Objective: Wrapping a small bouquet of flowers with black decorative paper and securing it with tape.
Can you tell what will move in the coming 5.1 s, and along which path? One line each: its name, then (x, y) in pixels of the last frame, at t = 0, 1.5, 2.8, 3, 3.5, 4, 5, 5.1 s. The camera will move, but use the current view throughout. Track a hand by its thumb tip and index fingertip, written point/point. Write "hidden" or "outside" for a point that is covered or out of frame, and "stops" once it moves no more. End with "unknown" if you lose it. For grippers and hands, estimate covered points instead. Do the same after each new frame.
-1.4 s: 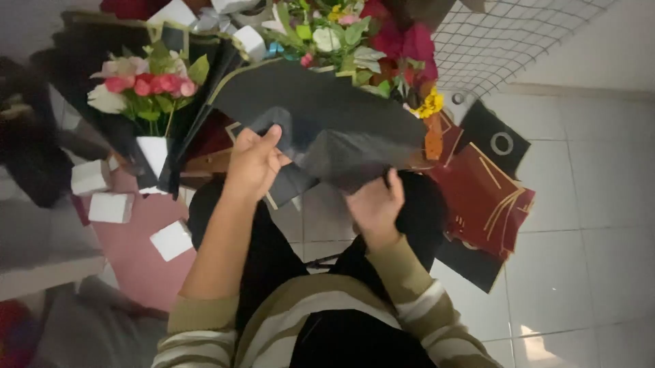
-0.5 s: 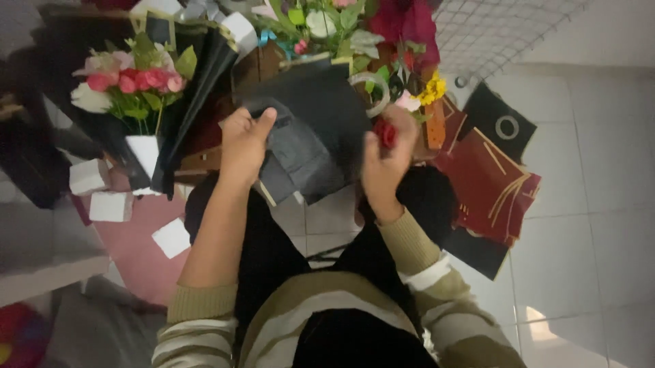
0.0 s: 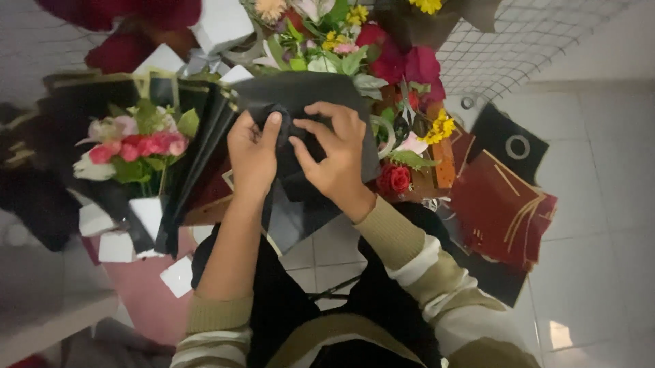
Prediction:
black wrapping paper sheet with gold edge: (305, 128) (296, 129) (301, 121) (304, 118) (307, 124) (301, 131) (295, 134) (291, 129)
left hand: (272, 117)/(277, 117) (284, 124)/(279, 117) (287, 126)/(286, 118) (287, 125)/(285, 119) (284, 119)/(280, 108) (292, 123)/(287, 123) (279, 121)/(276, 112) (273, 116)/(269, 106)
right hand: (292, 134)/(292, 123) (293, 120)/(290, 120) (302, 111)/(296, 122) (313, 106)/(298, 123) (301, 121)/(296, 113) (305, 131)/(309, 123) (296, 127)/(299, 136) (294, 133)/(296, 140)

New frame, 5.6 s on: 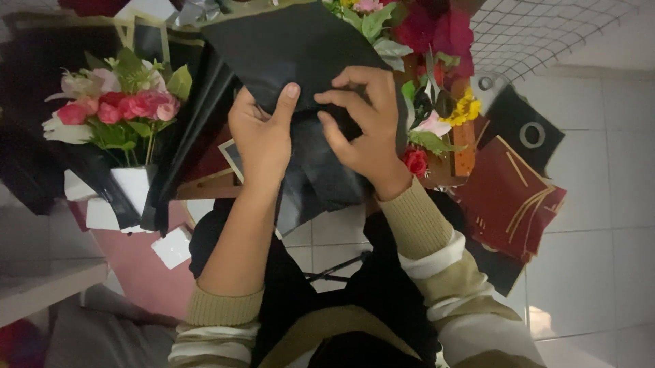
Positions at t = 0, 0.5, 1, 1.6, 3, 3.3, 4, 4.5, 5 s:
black wrapping paper sheet with gold edge: (309, 102) (313, 99) (310, 116) (311, 115) (331, 122) (332, 124) (332, 131) (342, 121) (410, 110)
left hand: (291, 91)/(286, 90) (304, 102)/(291, 93) (296, 101)/(284, 87) (294, 98)/(283, 85) (302, 88)/(306, 80) (307, 107)/(313, 94) (304, 124)/(301, 94) (309, 133)/(310, 115) (325, 126)/(324, 88)
right hand: (322, 115)/(319, 100) (319, 113)/(322, 110) (311, 112)/(310, 116) (311, 123)/(314, 102) (365, 126)/(356, 126) (357, 109)/(338, 111) (372, 98)/(374, 68) (383, 105)/(382, 80) (458, 101)/(489, 64)

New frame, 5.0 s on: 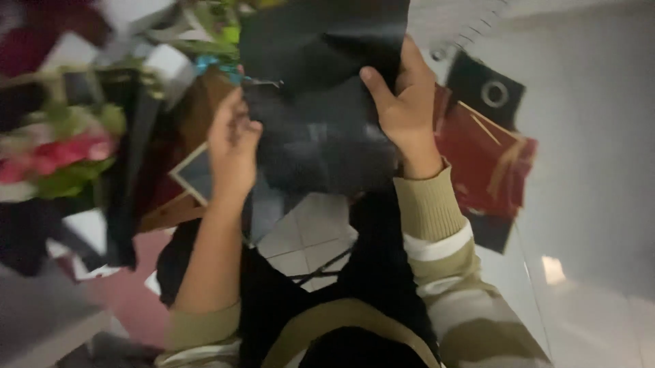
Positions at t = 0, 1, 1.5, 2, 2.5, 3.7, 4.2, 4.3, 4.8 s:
black wrapping paper sheet with gold edge: (322, 92) (369, 127) hidden hidden hidden hidden hidden hidden hidden
black wrapping paper sheet with gold edge: hidden (120, 99) (120, 99) (201, 112) (184, 108) (230, 125) (209, 131) (214, 128) (231, 123)
left hand: (257, 127)/(246, 91) (173, 130)/(168, 107) (163, 134)/(158, 104) (209, 136)/(185, 101) (208, 121)/(179, 90) (142, 144)/(183, 154) (236, 153)/(195, 136) (239, 155)/(206, 131) (271, 177)/(249, 143)
right hand: (364, 72)/(377, 30) (377, 161)/(386, 147) (377, 95)/(387, 78) (280, 170)/(209, 117) (250, 108)/(205, 83) (297, 171)/(294, 162) (254, 168)/(255, 180) (262, 163)/(258, 176) (266, 154)/(279, 167)

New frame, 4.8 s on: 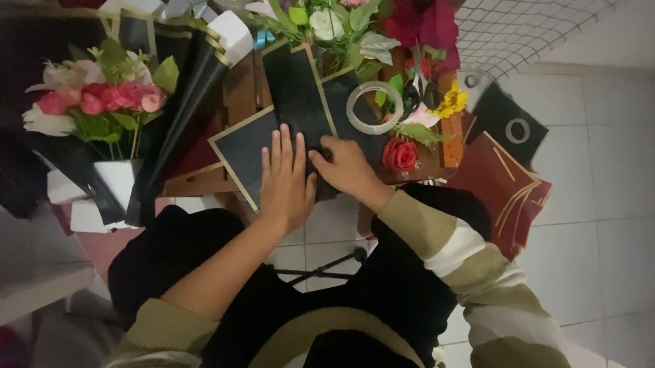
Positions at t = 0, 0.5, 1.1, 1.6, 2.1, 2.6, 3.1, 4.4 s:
black wrapping paper sheet with gold edge: (299, 112) (301, 112) (286, 124) (395, 45) (329, 35) (338, 47) stops
black wrapping paper sheet with gold edge: (251, 151) (251, 151) (251, 151) (251, 151) (303, 148) (298, 134) (296, 78) (307, 120)
left hand: (312, 174)/(299, 135) (312, 148)/(272, 115) (235, 135)/(231, 133) (262, 154)/(240, 116) (247, 145)/(248, 134) (259, 109)/(250, 90) (267, 121)/(212, 84) (316, 184)/(314, 140)
right hand: (316, 150)/(326, 166) (308, 183)/(312, 172) (318, 170)/(322, 171) (445, 37)/(455, 37) (380, 71)/(362, 44) (327, 92)/(322, 80) (352, 62)/(346, 67) (329, 139)/(324, 129)

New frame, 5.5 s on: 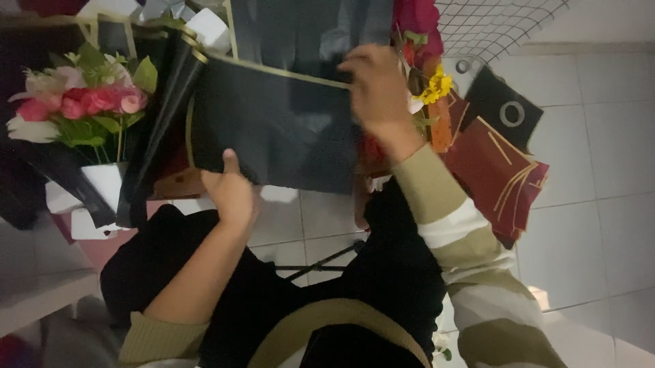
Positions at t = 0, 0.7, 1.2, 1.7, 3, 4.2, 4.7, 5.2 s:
black wrapping paper sheet with gold edge: (274, 125) (290, 119) (295, 118) (299, 114) (284, 115) (285, 118) (286, 107) (266, 105)
left hand: (228, 154)/(224, 157) (281, 171)/(273, 128) (305, 175)/(279, 128) (311, 167)/(295, 132) (268, 141)/(258, 125) (273, 141)/(266, 138) (269, 142)/(265, 140) (246, 140)/(245, 131)
right hand: (362, 75)/(344, 69) (289, 181)/(290, 171) (306, 143)/(321, 151) (324, 133)/(332, 140) (307, 137)/(309, 136) (315, 115)/(325, 131) (335, 104)/(344, 78) (291, 123)/(325, 64)

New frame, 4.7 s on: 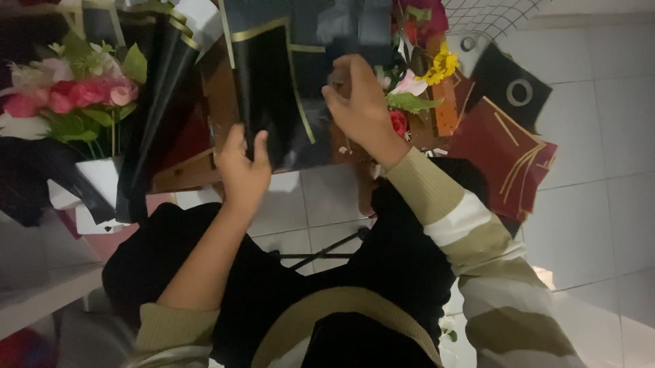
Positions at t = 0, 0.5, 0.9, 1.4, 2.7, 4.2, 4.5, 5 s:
black wrapping paper sheet with gold edge: (278, 97) (257, 96) (114, 114) (84, 170) (118, 155) (127, 123) (148, 131) (116, 109)
flower bouquet in black wrapping: (80, 105) (80, 105) (80, 105) (107, 91) (179, 98) (222, 106) (218, 106) (223, 99)
left hand: (263, 135)/(258, 133) (239, 134)/(237, 125) (142, 176)/(128, 173) (106, 199)/(96, 195) (187, 194)/(165, 173) (256, 194)/(215, 154) (265, 185)/(208, 148) (263, 187)/(203, 148)
right hand: (329, 92)/(337, 64) (284, 115)/(317, 50) (277, 101)/(271, 84) (158, 177)/(203, 157) (229, 198)/(238, 159) (264, 192)/(275, 154) (269, 207)/(277, 147) (329, 155)/(286, 125)

